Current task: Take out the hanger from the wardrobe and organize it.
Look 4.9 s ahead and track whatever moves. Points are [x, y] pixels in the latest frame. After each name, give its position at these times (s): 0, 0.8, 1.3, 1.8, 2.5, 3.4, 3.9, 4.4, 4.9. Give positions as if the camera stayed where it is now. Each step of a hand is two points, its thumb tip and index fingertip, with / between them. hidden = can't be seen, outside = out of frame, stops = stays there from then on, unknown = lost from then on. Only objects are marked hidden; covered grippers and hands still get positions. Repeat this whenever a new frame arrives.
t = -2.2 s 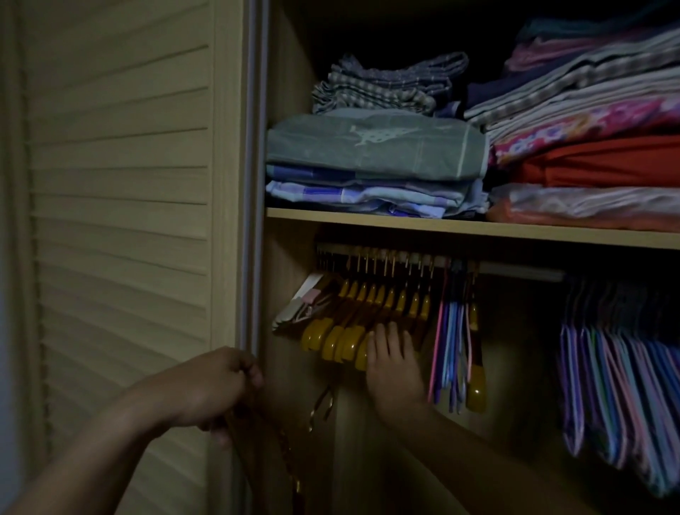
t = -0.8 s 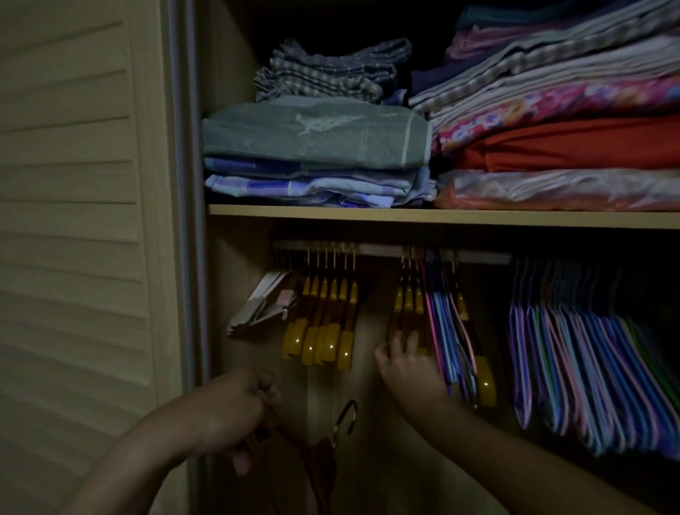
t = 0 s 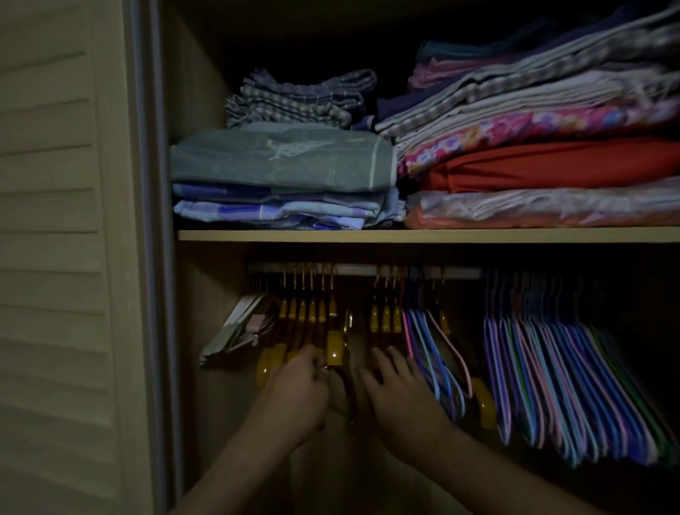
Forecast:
dark brown wooden hanger: [344, 380] [343, 333] [345, 316] [337, 329] [339, 338] stops
amber wooden hanger: [464, 359] [464, 359] [464, 359] [464, 359] [443, 340] [437, 421] outside outside [294, 446]
bunch of amber wooden hangers: [387, 338] [388, 345] [381, 355] stops
left hand: [327, 366]/[332, 369] [336, 332]/[337, 322] [346, 322]/[343, 308] [335, 365]/[330, 339] [337, 267]/[336, 212] [340, 291]/[332, 227] outside outside [213, 439]/[230, 409]
right hand: [371, 414]/[357, 358] [393, 375]/[387, 339] [415, 365]/[412, 331] [472, 362]/[461, 348] [442, 378]/[452, 352] [459, 407]/[464, 404] outside outside [387, 371]/[378, 367]

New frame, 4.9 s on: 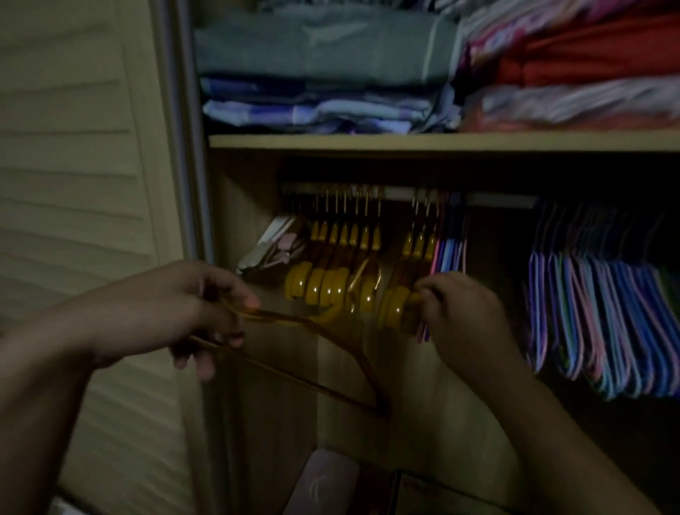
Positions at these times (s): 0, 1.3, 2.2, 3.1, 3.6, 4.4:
amber wooden hanger: [324, 340] [361, 269] [381, 247] [367, 260] [360, 266] [360, 266]
light pink wire hanger: [464, 255] [464, 255] [464, 255] [420, 255] [445, 251] [429, 491]
bunch of amber wooden hangers: [410, 274] [427, 268] [379, 269] stops
left hand: [247, 330]/[263, 307] [344, 275]/[351, 275] [381, 276]/[376, 257] [364, 190]/[363, 129] [366, 189]/[365, 127] [376, 474]/[374, 449]
right hand: [420, 290]/[410, 286] [423, 332]/[403, 303] [471, 259]/[478, 235] [410, 283]/[399, 278] [442, 255]/[433, 265] [481, 483]/[476, 488]

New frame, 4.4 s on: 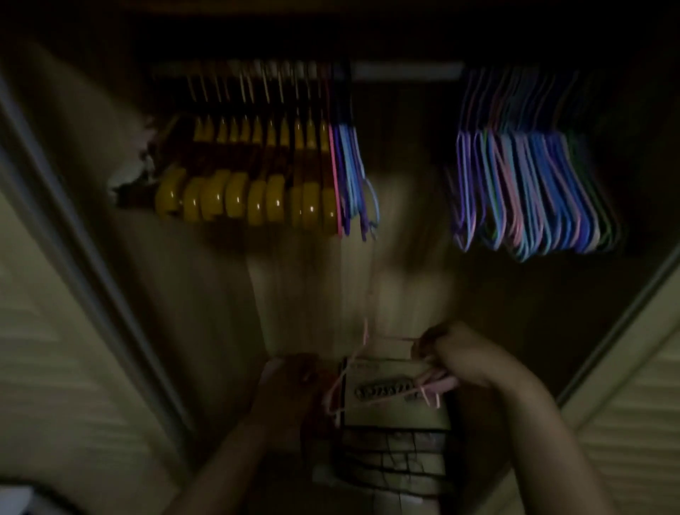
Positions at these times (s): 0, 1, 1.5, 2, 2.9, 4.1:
light pink wire hanger: [377, 372] [344, 407] [404, 227] [428, 149] [448, 178] [448, 178]
light blue wire hanger: [364, 175] [364, 175] [364, 175] [364, 175] [364, 175] [367, 343]
left hand: [326, 370]/[321, 349] [326, 373]/[328, 379] [310, 128]/[306, 91] [259, 17]/outside [203, 34]/outside [181, 102]/[152, 16]
right hand: [421, 352]/[417, 358] [349, 357]/[326, 378] [413, 265]/[400, 256] [423, 152]/[422, 163] [375, 162]/[382, 167] [389, 278]/[376, 282]

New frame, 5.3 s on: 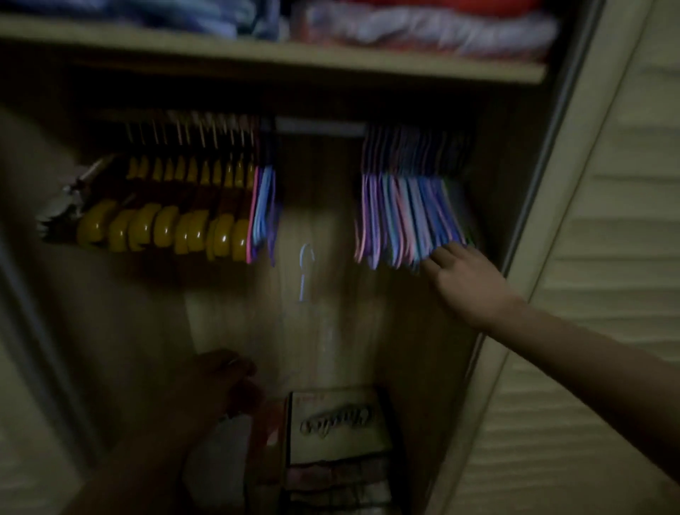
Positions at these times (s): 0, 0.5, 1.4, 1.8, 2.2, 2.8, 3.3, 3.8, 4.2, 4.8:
light blue wire hanger: [297, 324] [327, 168] [377, 197] [376, 207] stops
purple wire hanger: [273, 212] [273, 212] [273, 212] [273, 212] [273, 212] [296, 192] [293, 329] [281, 302] [330, 253] [289, 195]
left hand: [241, 370]/[250, 384] [292, 205]/[305, 213] [369, 224]/[361, 224] [274, 219]/[267, 198] [278, 218]/[266, 209] [304, 168]/[299, 167] [258, 266]/[253, 268] [205, 155]/[189, 153] [376, 262]/[333, 228] [291, 228]/[290, 232]
right hand: [445, 284]/[439, 266] [494, 164]/[508, 174] [493, 164]/[507, 174] [488, 171]/[505, 178] [486, 174]/[502, 181] [488, 169]/[503, 177] [494, 171]/[509, 182] [380, 260]/[382, 282] [436, 141]/[419, 158] [452, 146]/[463, 149]

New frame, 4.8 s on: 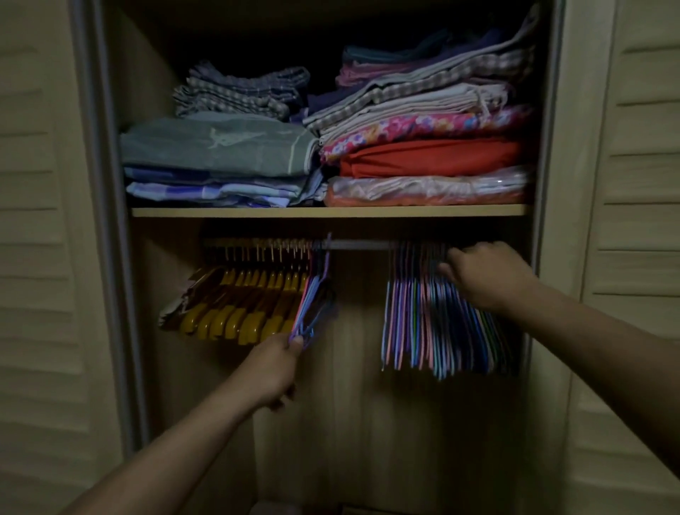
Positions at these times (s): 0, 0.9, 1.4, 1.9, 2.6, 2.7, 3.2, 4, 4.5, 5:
purple wire hanger: [317, 303] [384, 305] [383, 315] stops
bright blue hanger: [307, 303] [307, 303] [307, 303] [318, 291] [348, 291] [355, 310] [282, 453] [300, 474] [342, 384] [318, 338]
left hand: [303, 332]/[307, 334] [393, 314]/[396, 332] [303, 320]/[298, 303] [306, 308]/[304, 308] [335, 268]/[335, 265] [339, 285]/[341, 284] [256, 342]/[252, 353] [234, 405]/[205, 372] [276, 497]/[284, 456] [278, 402]/[283, 405]
right hand: [443, 266]/[459, 267] [483, 276]/[504, 279] [475, 270]/[497, 279] [488, 274]/[500, 275] [488, 273]/[498, 275] [491, 276]/[504, 279] [468, 283]/[486, 298] [384, 416]/[372, 444] [442, 324]/[428, 339] [437, 277]/[455, 297]

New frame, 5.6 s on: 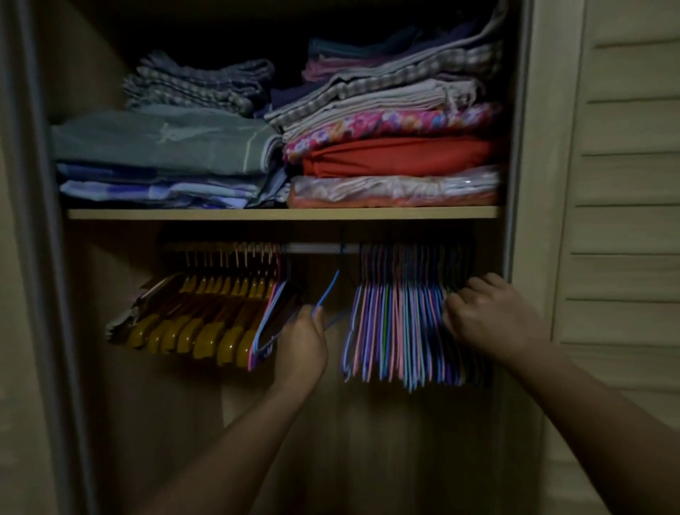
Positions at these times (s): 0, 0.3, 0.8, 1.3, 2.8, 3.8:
bright blue hanger: [327, 303] [335, 301] [350, 308] [346, 325] stops
lavender wire hanger: [274, 316] [274, 316] [274, 316] [285, 310] outside outside
left hand: [316, 308]/[320, 322] [319, 323]/[323, 332] [341, 327]/[348, 336] [302, 329]/[293, 324] [224, 402]/[218, 418] [131, 443]/[101, 435]
right hand: [452, 311]/[471, 312] [449, 310]/[468, 310] [449, 308]/[467, 311] [442, 314]/[458, 315] [439, 308]/[456, 326] [332, 470]/[314, 509]

